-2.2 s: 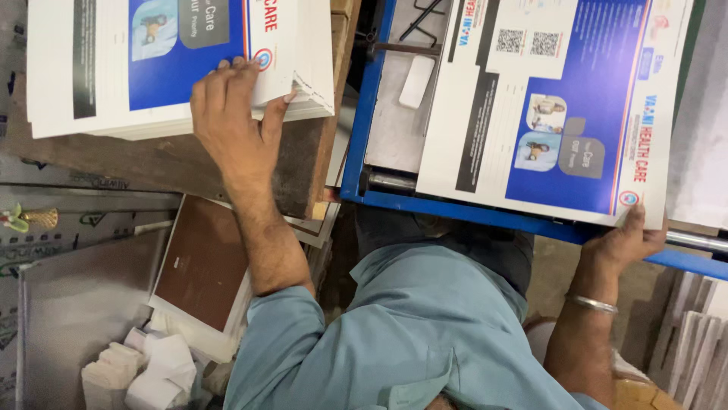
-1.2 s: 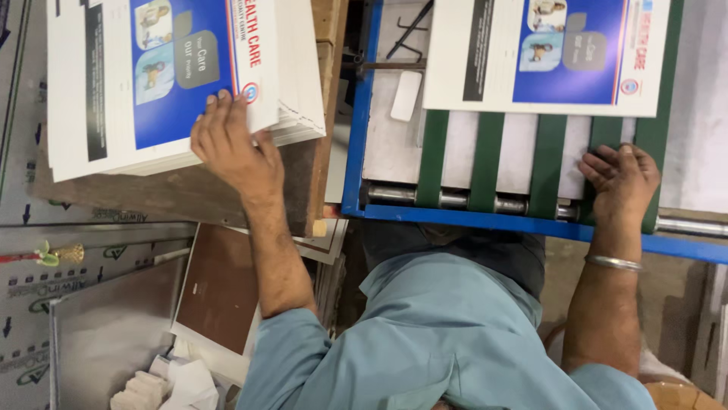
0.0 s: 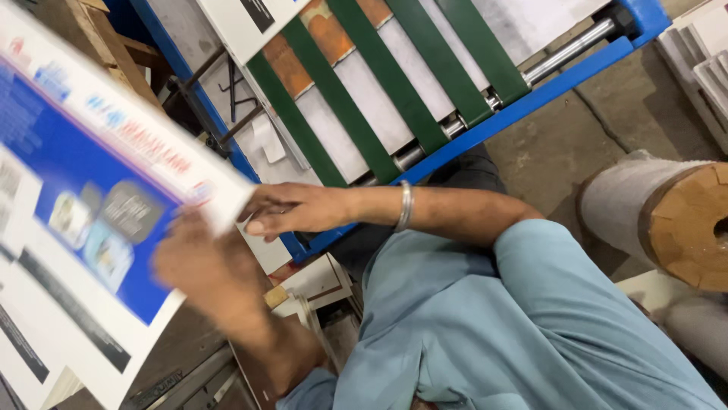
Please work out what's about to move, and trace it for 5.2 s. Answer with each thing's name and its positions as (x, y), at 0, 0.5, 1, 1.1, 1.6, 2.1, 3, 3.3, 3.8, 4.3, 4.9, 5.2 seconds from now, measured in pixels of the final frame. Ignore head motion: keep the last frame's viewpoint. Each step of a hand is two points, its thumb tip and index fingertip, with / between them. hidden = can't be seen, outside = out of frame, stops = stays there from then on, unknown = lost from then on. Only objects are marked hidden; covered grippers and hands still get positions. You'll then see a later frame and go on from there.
printed health care sheet: (74, 182) (195, 107) (219, 159) (219, 168) (184, 174) (130, 175) (130, 175) (130, 175) hidden hidden hidden hidden
printed health care sheet: hidden (22, 267) (54, 327) (53, 341) (50, 349) (32, 337) (100, 299) (169, 221) (312, 40) (346, 59) (317, 51) (307, 46)
left hand: (223, 242)/(205, 222) (177, 287)/(116, 290) (143, 274)/(110, 274) (124, 276)/(113, 271) (138, 283)/(113, 281) (131, 285)/(105, 285) (211, 247)/(177, 239) (294, 246)/(248, 219) (144, 259)/(94, 265) (110, 264)/(98, 273) (128, 280)/(105, 274) (131, 281)/(106, 275)
right hand: (255, 226)/(234, 215) (376, 52)/(382, 36) (478, 48)/(491, 32) (491, 68)/(498, 51) (455, 38)/(467, 28) (437, 57)/(434, 56) (296, 206)/(274, 194) (291, 146)/(280, 115) (447, 22)/(454, 7) (486, 70)/(503, 57) (434, 53)/(437, 33) (428, 60)/(422, 57)

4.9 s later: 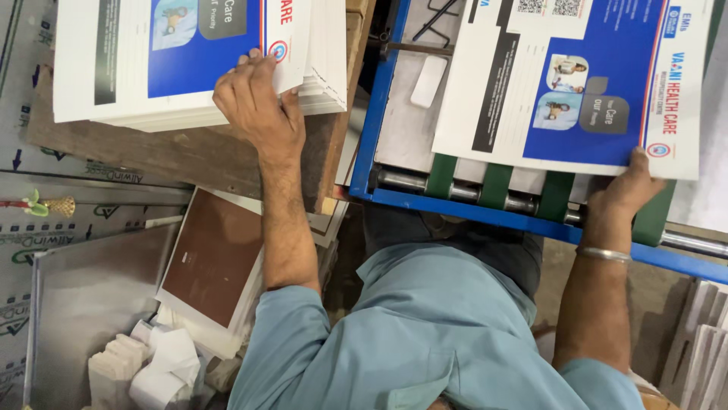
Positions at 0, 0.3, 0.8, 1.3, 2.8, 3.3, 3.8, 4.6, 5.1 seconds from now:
printed health care sheet: (574, 57) (573, 45) (580, 26) (580, 26) hidden hidden hidden hidden hidden
printed health care sheet: (182, 46) (166, 45) (164, 51) (122, 63) (574, 86) (574, 75) (572, 43) (651, 41) (651, 41)
printed health care sheet: hidden hidden hidden (269, 34) (178, 51) (177, 48) (172, 39) (218, 38) (459, 53)
left hand: (293, 85)/(269, 57) (295, 87)/(269, 59) (295, 87)/(267, 60) (220, 58)/(222, 56) (286, 69)/(271, 50) (293, 83)/(270, 55) (294, 85)/(267, 59) (313, 96)/(300, 64) (383, 142)/(366, 98)
right hand: (639, 149)/(654, 137) (627, 148)/(618, 141) (592, 189)/(584, 184) (563, 177)/(551, 171) (657, 195)/(673, 182) (655, 181)/(677, 184) (632, 147)/(626, 139) (523, 147)/(509, 129) (567, 121)/(588, 95)

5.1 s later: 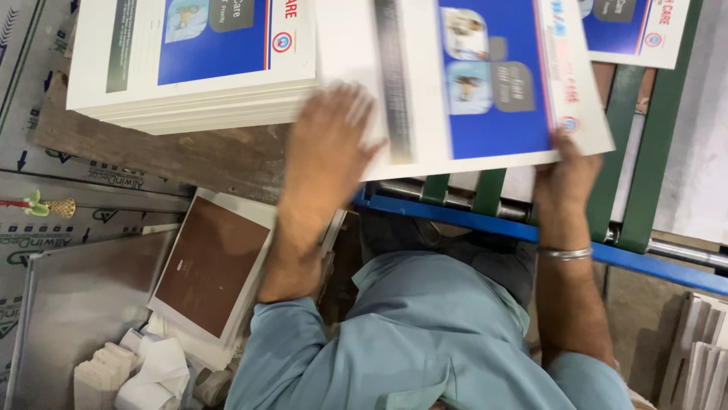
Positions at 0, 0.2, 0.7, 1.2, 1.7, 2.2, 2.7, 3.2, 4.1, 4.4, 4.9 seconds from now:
printed health care sheet: (455, 68) (542, 62) (568, 66) (551, 102) (558, 69) (556, 51) (556, 51) (556, 51) hidden hidden hidden
printed health care sheet: (193, 40) (193, 40) (185, 46) (197, 34) (180, 31) (158, 8) outside outside (189, 49) (183, 48) (479, 69)
left hand: (385, 146)/(370, 105) (309, 80)/(274, 41) (282, 65)/(272, 56) (304, 78)/(276, 52) (298, 81)/(270, 53) (283, 87)/(262, 57) (282, 89)/(262, 56) (277, 84)/(265, 61) (267, 95)/(256, 73) (250, 57)/(248, 48) (416, 141)/(398, 99)
right hand: (556, 132)/(575, 109) (621, 135)/(637, 120) (638, 163)/(653, 154) (612, 214)/(632, 200) (621, 164)/(628, 152) (570, 206)/(567, 204) (562, 213)/(555, 216) (547, 216)/(537, 219) (601, 208)/(590, 211) (551, 163)/(540, 158) (579, 111)/(600, 88)

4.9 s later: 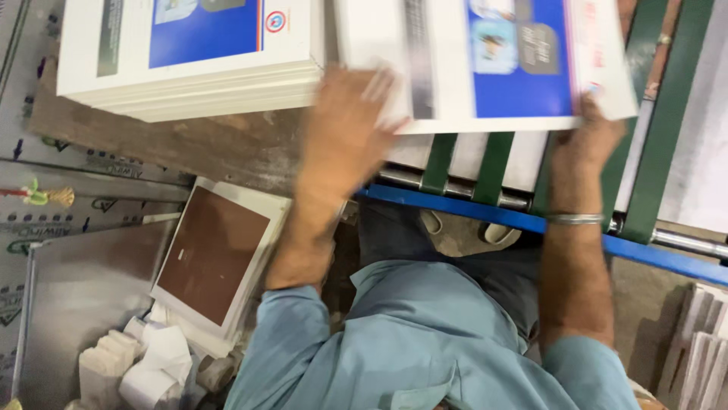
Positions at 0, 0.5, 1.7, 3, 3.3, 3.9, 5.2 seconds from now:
printed health care sheet: (478, 51) (570, 51) (584, 1) hidden hidden hidden hidden
printed health care sheet: (188, 32) (195, 15) outside (604, 39) (579, 54) (571, 42) outside
printed health care sheet: hidden hidden hidden outside outside (177, 10) (130, 78)
left hand: (413, 127)/(394, 83) (295, 62)/(278, 30) (260, 52)/(254, 43) (307, 76)/(285, 42) (289, 50)/(276, 25) (297, 63)/(273, 30) (241, 50)/(235, 33)
right hand: (582, 97)/(604, 72) (653, 137)/(677, 141) (588, 162)/(585, 156) (678, 125)/(702, 123) (655, 165)/(673, 161) (640, 122)/(655, 103) (602, 101)/(590, 94)

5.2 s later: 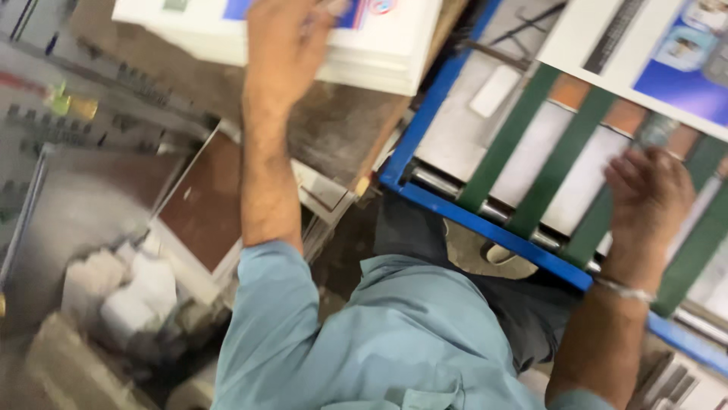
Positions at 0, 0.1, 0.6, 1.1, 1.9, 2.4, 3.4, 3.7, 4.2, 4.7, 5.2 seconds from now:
printed health care sheet: (227, 14) outside (546, 59) (655, 106) (649, 100) (663, 75) outside outside hidden hidden hidden
printed health care sheet: hidden (383, 6) (383, 6) outside outside outside outside (444, 17) (646, 79) (639, 124) (635, 119)
left hand: (334, 12)/outside (344, 15)/outside (462, 152)/(469, 97) (382, 52)/(378, 14) (381, 49)/(360, 12) (384, 49)/(360, 14) outside (502, 166)/(516, 119) (409, 58)/outside (386, 23)/outside (394, 27)/outside
right hand: (663, 161)/(651, 151) (631, 141)/(617, 129) (623, 129)/(645, 101) (716, 204)/outside (673, 224)/(691, 219) (667, 199)/(662, 190) (593, 170)/(584, 155) (558, 142)/(548, 112) (724, 188)/outside (696, 247)/(725, 248) (688, 241)/(705, 240)

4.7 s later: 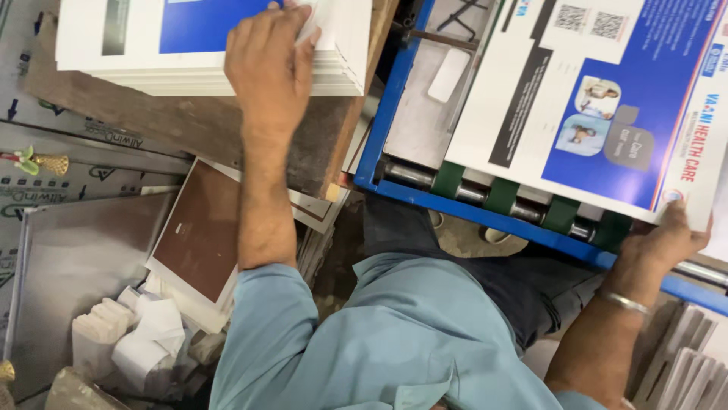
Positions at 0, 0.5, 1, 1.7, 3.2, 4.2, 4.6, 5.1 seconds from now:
printed health care sheet: (603, 80) (598, 76) (606, 50) (608, 38) hidden hidden hidden hidden
printed health care sheet: (188, 28) outside outside (166, 13) (609, 62) (626, 57) (628, 40) (628, 40)
printed health care sheet: hidden hidden hidden hidden (158, 10) outside outside outside
left hand: (313, 33)/(302, 6) (322, 36)/(303, 3) (321, 46)/(302, 9) (258, 37)/outside (285, 19)/(270, 11) (292, 30)/(273, 10) (298, 31)/(274, 9) (277, 19)/outside
right hand: (677, 196)/(706, 191) (668, 191)/(686, 186) (676, 147)/(680, 133) (625, 160)/(622, 155) (684, 172)/(700, 159) (656, 165)/(661, 151) (637, 180)/(628, 177) (565, 140)/(554, 124)

